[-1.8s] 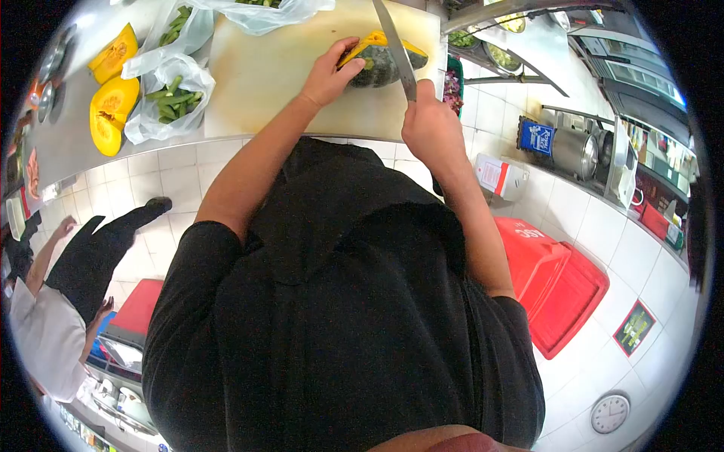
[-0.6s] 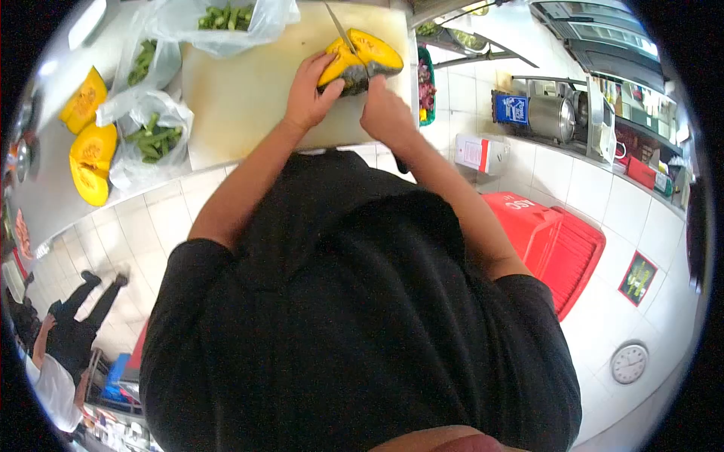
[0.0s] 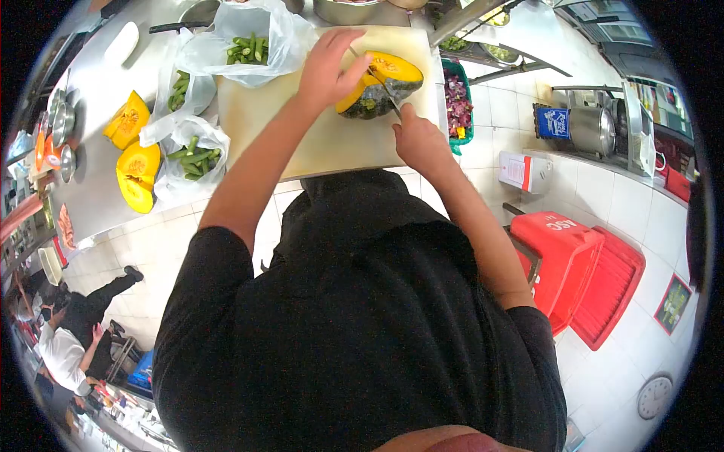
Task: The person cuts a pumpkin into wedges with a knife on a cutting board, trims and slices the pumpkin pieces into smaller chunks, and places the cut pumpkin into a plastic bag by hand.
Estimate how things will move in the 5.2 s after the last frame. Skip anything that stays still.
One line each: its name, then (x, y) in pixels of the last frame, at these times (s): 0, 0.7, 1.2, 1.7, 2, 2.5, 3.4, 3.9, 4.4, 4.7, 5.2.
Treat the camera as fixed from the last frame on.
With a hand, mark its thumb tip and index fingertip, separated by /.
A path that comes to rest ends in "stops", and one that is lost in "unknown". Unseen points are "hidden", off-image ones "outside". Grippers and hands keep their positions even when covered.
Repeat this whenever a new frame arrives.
large knife with black handle: (384, 87) (393, 75) (400, 79) (380, 59) (385, 59) (407, 52) (415, 93) (389, 129) (340, 111) (339, 105) (272, 122)
pumpkin wedge with green rind: (361, 97) (361, 97) (361, 97) (361, 97) (361, 97) (361, 97) (361, 98) (342, 105) (289, 116) stops
left hand: (370, 59)/(362, 33) (392, 26)/(391, 23) (387, 22)/(384, 18) (375, 21)/(377, 18) (380, 19)/(382, 15) (364, 25)/(364, 14) (339, 73)/(342, 65) (327, 94)/(310, 78) (241, 99)/(223, 89) (215, 62)/(209, 62) (209, 60)/(211, 55)
right hand: (398, 127)/(408, 120) (399, 122)/(407, 114) (395, 112)/(405, 104) (391, 103)/(400, 98) (395, 102)/(404, 101) (399, 96)/(407, 94) (411, 133)/(421, 130) (401, 168)/(411, 163) (367, 150)/(378, 149) (379, 146)/(393, 137) (324, 63)/(354, 45)

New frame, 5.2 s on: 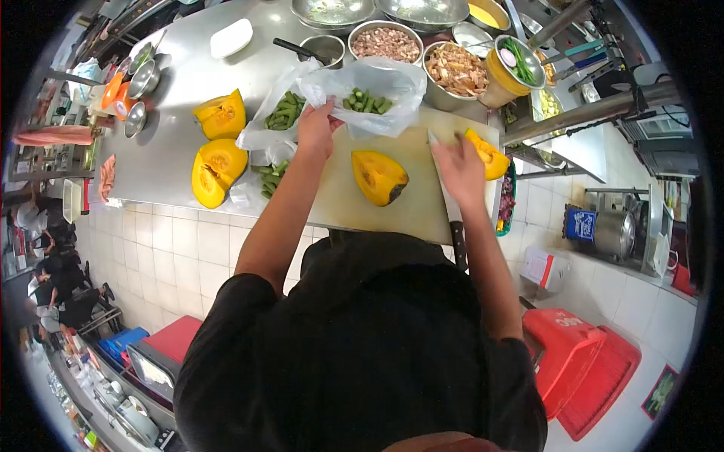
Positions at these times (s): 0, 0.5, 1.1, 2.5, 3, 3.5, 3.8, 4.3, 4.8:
large knife with black handle: (450, 203) (450, 203) (450, 203) (446, 200) (507, 237) (535, 238) (554, 239) (550, 251) (539, 248)
pumpkin wedge with green rind: (379, 177) (379, 177) (379, 177) (389, 179) (380, 175) (375, 173) (386, 174) (354, 158) (348, 165)
left hand: (330, 100)/(331, 95) (294, 96)/(303, 84) (316, 100)/(331, 94) (396, 207)/(388, 159) (389, 197)/(384, 157) (396, 195)/(382, 158) (416, 195)/(408, 162) (378, 180)/(381, 157) (463, 163)/(451, 131)
right hand: (433, 148)/(455, 138) (426, 68)/(411, 66) (359, 92)/(351, 84) (455, 249)/(466, 228) (481, 279)/(493, 266) (503, 257)/(509, 245) (515, 261)/(519, 251) (506, 272)/(511, 259) (504, 268)/(502, 262)

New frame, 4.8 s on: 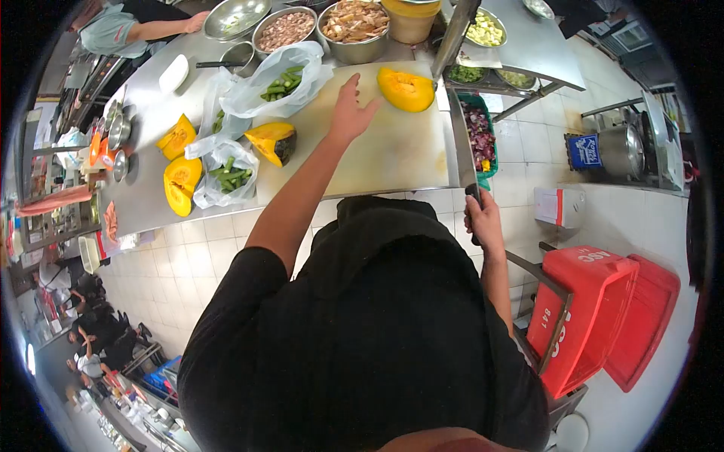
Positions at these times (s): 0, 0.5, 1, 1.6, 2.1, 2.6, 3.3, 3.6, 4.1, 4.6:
large knife with black handle: (463, 147) (441, 129) (398, 133) (376, 130) (406, 133) (376, 144) (423, 123) (454, 141) (423, 118) (424, 142)
pumpkin wedge with green rind: (406, 89) (400, 90) (316, 96) (379, 106) (363, 112) (338, 141) (342, 139) stops
left hand: (379, 101)/(357, 76) (380, 77)/(381, 74) (286, 110)/(303, 95) (315, 112)/(313, 104) (334, 107)/(335, 101) (309, 148)/(309, 141) (311, 146)/(313, 139) (312, 139)/(316, 133) (319, 135)/(320, 130) (324, 135)/(322, 131)
right hand: (467, 197)/(467, 192) (443, 183)/(443, 171) (421, 188)/(420, 171) (404, 181)/(404, 164) (421, 183)/(422, 169) (406, 176)/(403, 170) (422, 169)/(420, 162) (449, 191)/(451, 184) (426, 155)/(424, 159) (438, 195)/(439, 180)

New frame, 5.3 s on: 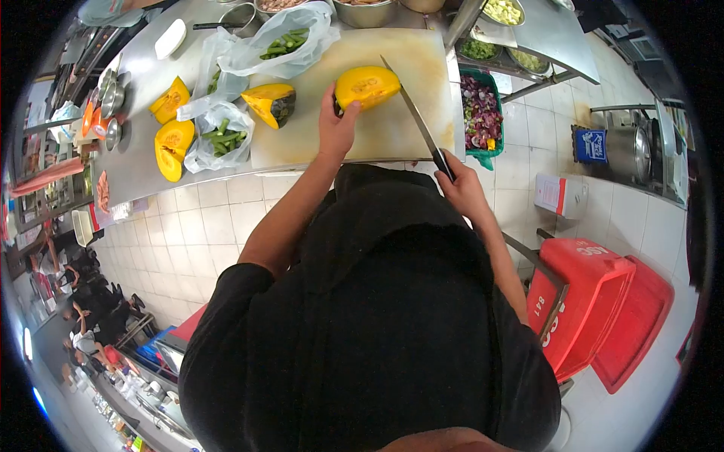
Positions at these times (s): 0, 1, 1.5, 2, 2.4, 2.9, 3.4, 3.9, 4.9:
large knife with black handle: (417, 119) (427, 110) (423, 113) (423, 107) (422, 124) (426, 116) (420, 118) (418, 105) (409, 104)
pumpkin wedge with green rind: (366, 88) (412, 116) (420, 109) (422, 105) (424, 105) (425, 106) (420, 104) (411, 103) (408, 101)
left hand: (356, 104)/(334, 84) (388, 112)/(387, 95) (387, 111)/(389, 96) (387, 109)/(387, 95) (388, 109)/(388, 95) (386, 109)/(388, 95) (384, 109)/(388, 96) (376, 109)/(383, 95) (376, 107)/(379, 94)
right hand: (439, 174)/(439, 154) (446, 162)/(448, 153) (444, 160)/(444, 150) (438, 155)/(440, 144) (438, 176)/(441, 170) (439, 163)/(440, 159) (447, 163)/(444, 149) (440, 153)/(441, 145) (439, 143)/(435, 132)

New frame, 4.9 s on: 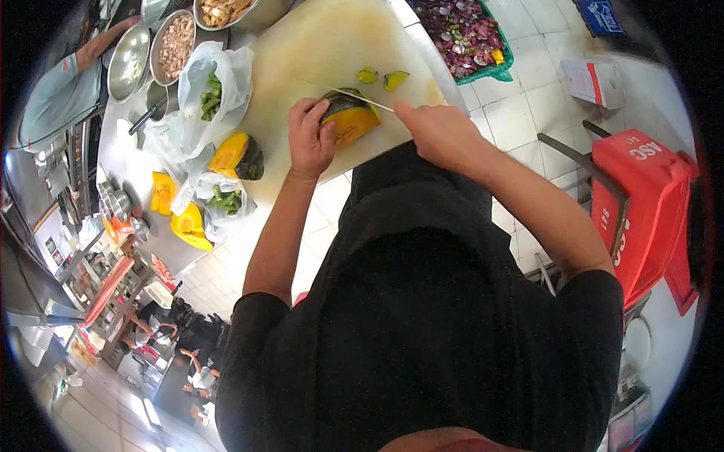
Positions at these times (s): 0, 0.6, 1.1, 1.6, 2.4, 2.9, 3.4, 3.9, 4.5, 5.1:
large knife with black handle: (362, 98) (352, 91) (397, 69) (346, 100) (360, 79) (346, 97) (337, 82) (359, 75) (359, 90) (340, 76)
pumpkin wedge with green rind: (350, 116) (345, 123) (338, 121) (340, 116) (335, 118) (340, 110) (341, 109) (339, 112) (338, 107) (338, 104)
left hand: (330, 122)/(325, 104) (326, 122)/(325, 102) (322, 128)/(310, 109) (323, 122)/(313, 108) (320, 120)/(312, 104) (333, 121)/(312, 103) (336, 112)/(313, 97) (332, 109)/(312, 94) (354, 114)/(305, 95) (355, 112)/(309, 90)
right hand: (421, 129)/(411, 116) (399, 121)/(397, 111) (452, 111)/(449, 97) (406, 123)/(398, 111) (405, 109)/(404, 99) (410, 118)/(403, 105) (382, 97)/(382, 91) (410, 106)/(410, 97) (416, 120)/(418, 113) (386, 95)/(384, 88)

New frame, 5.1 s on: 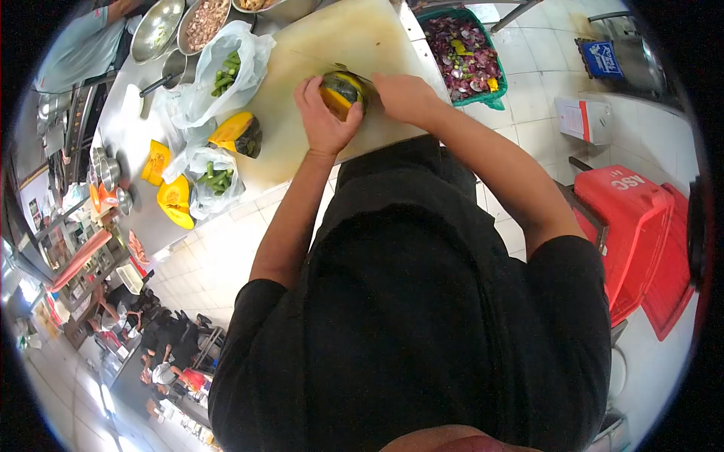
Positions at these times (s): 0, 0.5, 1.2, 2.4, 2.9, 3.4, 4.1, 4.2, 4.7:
large knife with black handle: (348, 72) (357, 74) (351, 75) (376, 67) (366, 90) (337, 79) (361, 72) stops
left hand: (357, 105)/(320, 78) (352, 105)/(323, 73) (355, 103)/(320, 68) (347, 105)/(326, 64) (339, 115)/(316, 78) (338, 111)/(317, 77) (344, 108)/(336, 74) stops
right hand: (387, 94)/(385, 88) (399, 100)/(398, 95) (403, 100)/(399, 93) (422, 103)/(420, 96) (412, 127)/(411, 119) (375, 101)/(374, 99) (403, 114)/(403, 107) stops

